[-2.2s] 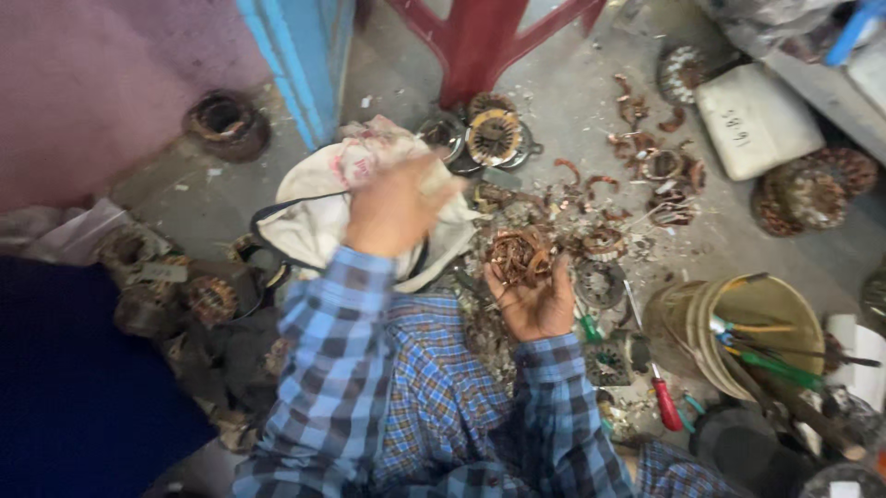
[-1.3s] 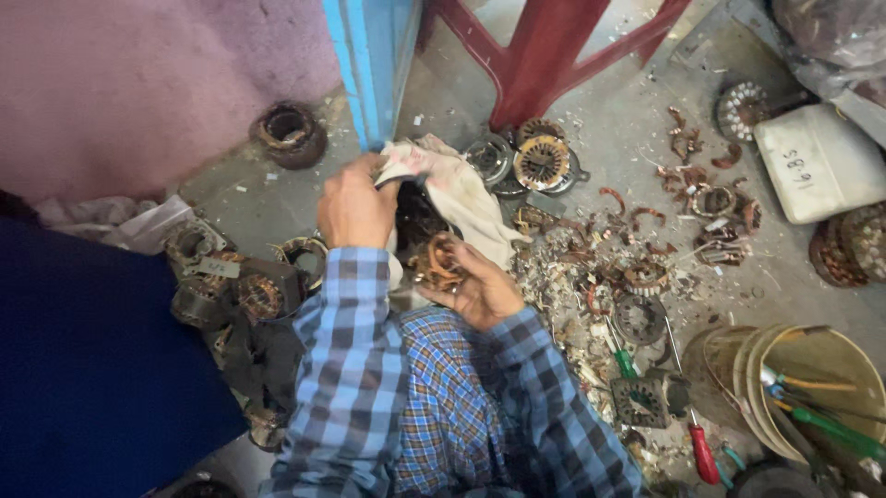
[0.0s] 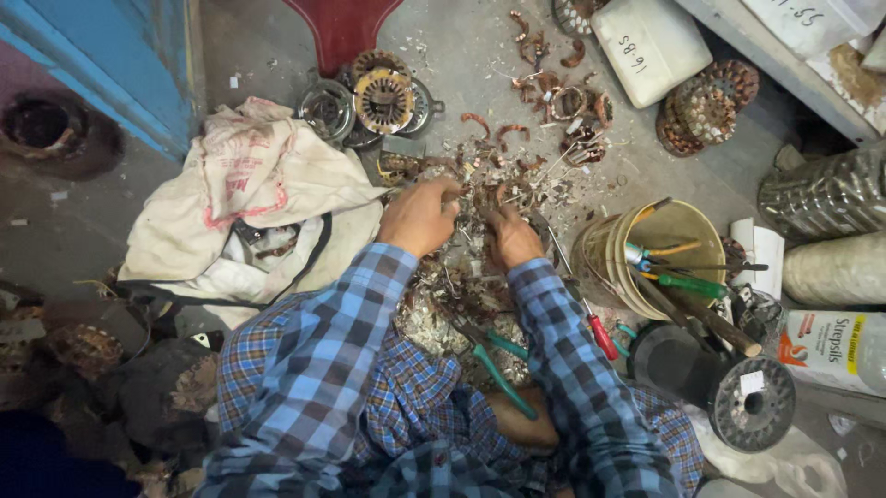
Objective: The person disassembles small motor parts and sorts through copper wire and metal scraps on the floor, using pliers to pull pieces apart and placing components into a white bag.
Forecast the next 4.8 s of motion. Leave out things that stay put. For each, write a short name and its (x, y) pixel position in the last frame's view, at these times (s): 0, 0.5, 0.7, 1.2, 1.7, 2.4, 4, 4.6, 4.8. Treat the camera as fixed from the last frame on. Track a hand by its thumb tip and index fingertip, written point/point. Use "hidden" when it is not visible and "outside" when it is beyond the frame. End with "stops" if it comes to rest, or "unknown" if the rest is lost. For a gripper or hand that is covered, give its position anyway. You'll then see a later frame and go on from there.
bunch of copper wire scraps: hidden (447, 238) (442, 218) (477, 237) hidden hidden hidden (404, 171) (409, 179)
small white stator ring with copper wire: hidden (503, 201) (523, 191) (514, 213) (516, 226) (516, 240) hidden hidden hidden
left hand: (454, 207)/(453, 189) (463, 192)/(463, 203) (454, 190)/(457, 183) (497, 207)/(503, 211) (504, 234)/(499, 222) (500, 254)/(501, 235) (408, 146)/(414, 157) (387, 128)/(385, 134) (399, 138)/(391, 134)
right hand: (488, 233)/(482, 212) (500, 205)/(509, 191) (516, 210)/(521, 196) (530, 242)/(527, 229) (526, 245)/(555, 204) (533, 246)/(525, 260) outside (491, 209)/(489, 194) (512, 201)/(516, 186)

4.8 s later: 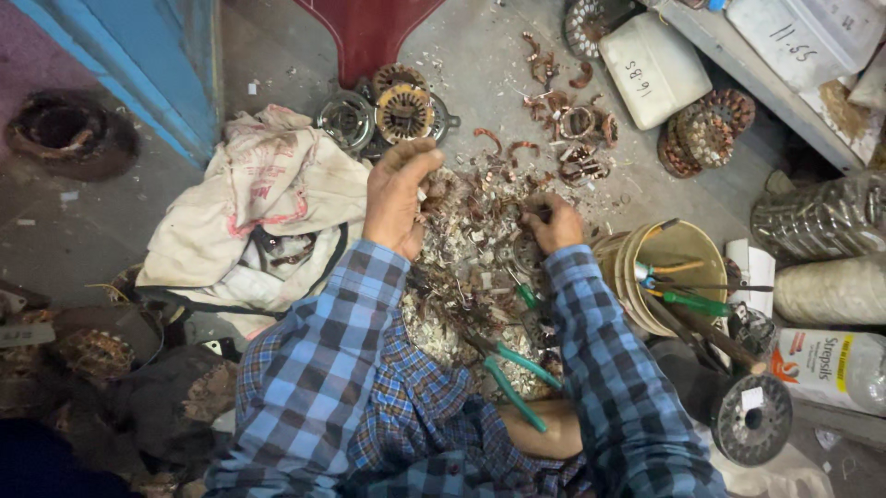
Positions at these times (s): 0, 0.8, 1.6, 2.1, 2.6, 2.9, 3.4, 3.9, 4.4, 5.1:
bunch of copper wire scraps: (440, 194) (482, 229) (483, 225) (435, 183) (464, 241) (475, 263) (475, 264) (480, 250) (501, 242) (476, 231)
yellowish plastic ring: hidden hidden hidden (503, 212) (487, 199) stops
left hand: (434, 155)/(426, 151) (490, 192)/(506, 203) (516, 225)/(503, 218) (411, 137)/(427, 140) (498, 228)/(490, 222) (509, 257)/(505, 244) (511, 255)/(506, 246) (519, 248)/(512, 242) (530, 258)/(514, 242) (498, 212)/(500, 198)
right hand: (524, 219)/(528, 205) (566, 249)/(564, 237) (557, 255)/(552, 282) (491, 229)/(501, 221) (505, 257)/(508, 244) (508, 268)/(512, 257) (528, 252)/(525, 242) (600, 251)/(587, 250) (566, 248)/(546, 242) (615, 264)/(631, 256)

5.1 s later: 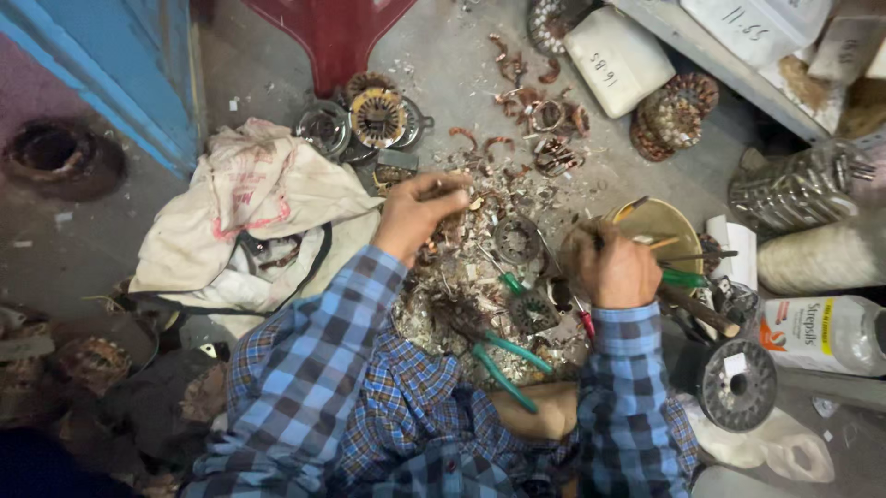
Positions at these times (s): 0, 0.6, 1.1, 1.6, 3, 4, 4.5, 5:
white cloth bag: (252, 224) (252, 224) (252, 224) (252, 224) (252, 224) (270, 230) (254, 221) (276, 220)
bunch of copper wire scraps: (446, 214) (401, 183) (435, 258) (439, 265) (462, 287) (480, 303) (321, 280) hidden
left hand: (465, 194)/(466, 180) (399, 140)/(411, 149) (483, 227)/(482, 229) (477, 226)/(477, 227) (455, 260)/(459, 231) (210, 235)/(207, 188) (186, 154)/(180, 149) (203, 258)/(223, 175)
right hand: (586, 238)/(601, 229) (459, 237)/(471, 225) (496, 238)/(500, 221) (489, 234)/(494, 224) (490, 270)/(483, 244) (527, 276)/(479, 271) (332, 235)/(297, 245) (278, 220)/(310, 186)

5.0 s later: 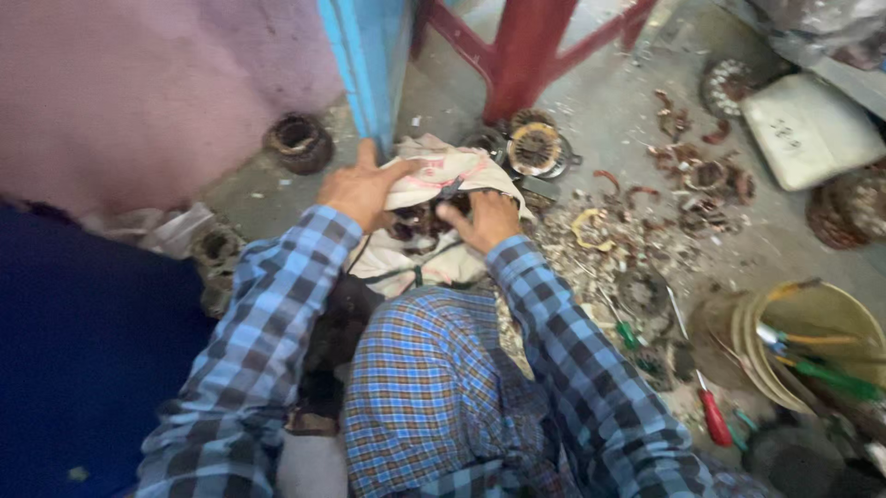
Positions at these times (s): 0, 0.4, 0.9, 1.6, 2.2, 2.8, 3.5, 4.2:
white cloth bag: (436, 214) (449, 227) (421, 228) stops
handful of copper wire pieces: hidden hidden hidden (570, 283) hidden hidden (545, 233) (561, 291)
left hand: (383, 226)/(415, 168) (421, 226)/(415, 166) (577, 258)/(579, 243) (587, 262)/(592, 256) (594, 260)/(591, 261) (607, 274)/(604, 267) (544, 198)/(546, 219) (603, 257)/(603, 274)
right hand: (437, 215)/(466, 196) (487, 315)/(479, 294) (638, 257)/(644, 253) (652, 257)/(649, 247) (641, 273)/(645, 260) (619, 266)/(619, 269) (613, 263)/(615, 248) (610, 276)/(611, 262)

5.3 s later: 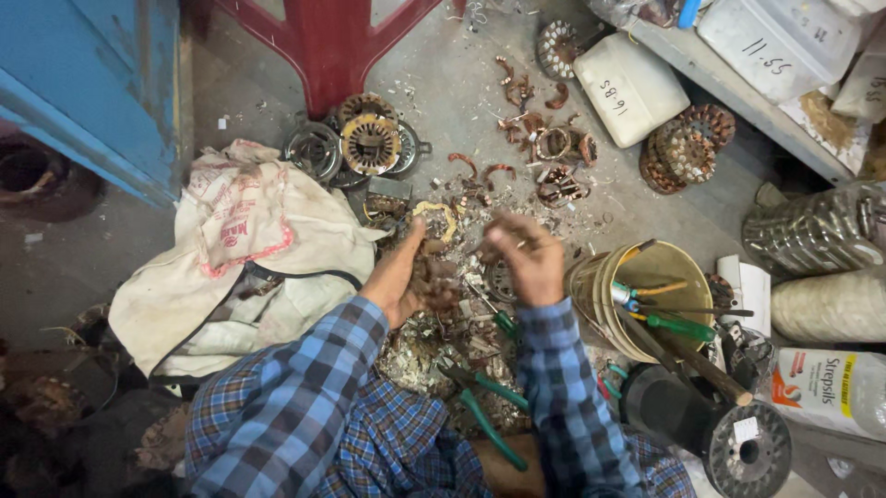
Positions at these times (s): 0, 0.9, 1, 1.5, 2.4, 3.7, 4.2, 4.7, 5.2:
teal-handled pliers: (478, 396) (478, 396) (478, 396) (483, 429) (496, 411) (513, 337) (501, 353) (505, 346) (472, 377)
handful of copper wire pieces: (433, 284) (424, 293) (428, 300) (436, 307) (439, 292) (444, 289) (446, 295) (426, 281) (429, 288)
left hand: (415, 222)/(444, 246) (439, 236)/(441, 248) (448, 249)/(450, 256) (459, 266)/(461, 261) (460, 279)/(463, 256) (468, 292)/(474, 273) (475, 283)/(471, 275) (451, 254)/(453, 255) (450, 259)/(439, 264)
right hand: (495, 236)/(495, 217) (466, 245)/(473, 234) (470, 257)/(477, 242) (458, 413)/(470, 358) (477, 396)/(472, 388) (510, 361)/(522, 321) (508, 352)/(488, 373) (517, 379)/(504, 356) (470, 372)/(479, 347)

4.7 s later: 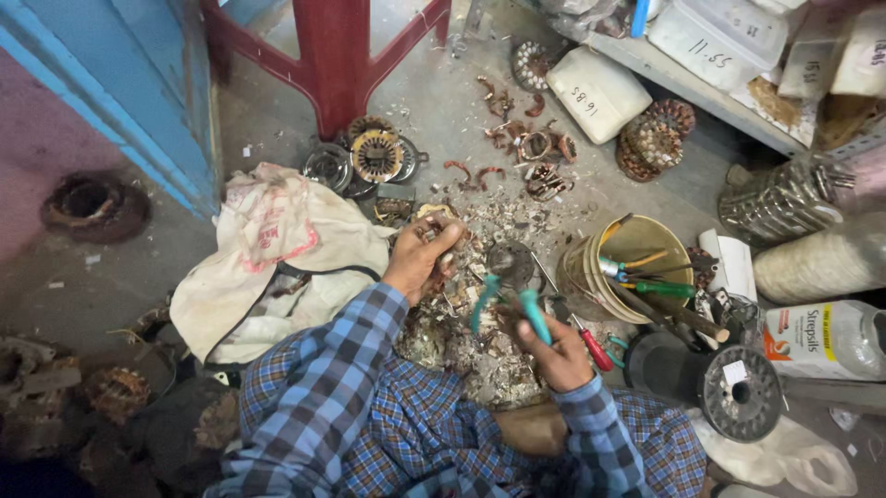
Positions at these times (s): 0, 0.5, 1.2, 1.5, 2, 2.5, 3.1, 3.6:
teal-handled pliers: (509, 293) (485, 338) (462, 315) (462, 315) (462, 315) (462, 315) (462, 315) hidden
handful of copper wire pieces: (438, 252) (440, 256) (374, 198) (374, 200) (366, 206) (371, 205) (387, 208) (410, 234)
left hand: (456, 226)/(458, 229) (456, 228)/(447, 236) (334, 169)/(368, 162) (333, 169)/(361, 164) (334, 175)/(344, 167) (340, 166)/(356, 169) (354, 170)/(384, 170) (380, 205)/(400, 192)
right hand: (524, 331)/(512, 316) (483, 341)/(490, 320) (483, 186)/(485, 171) (477, 179)/(492, 174) (478, 182)/(486, 170) (452, 196)/(459, 194) (469, 154)/(473, 153) (404, 235)/(400, 218)

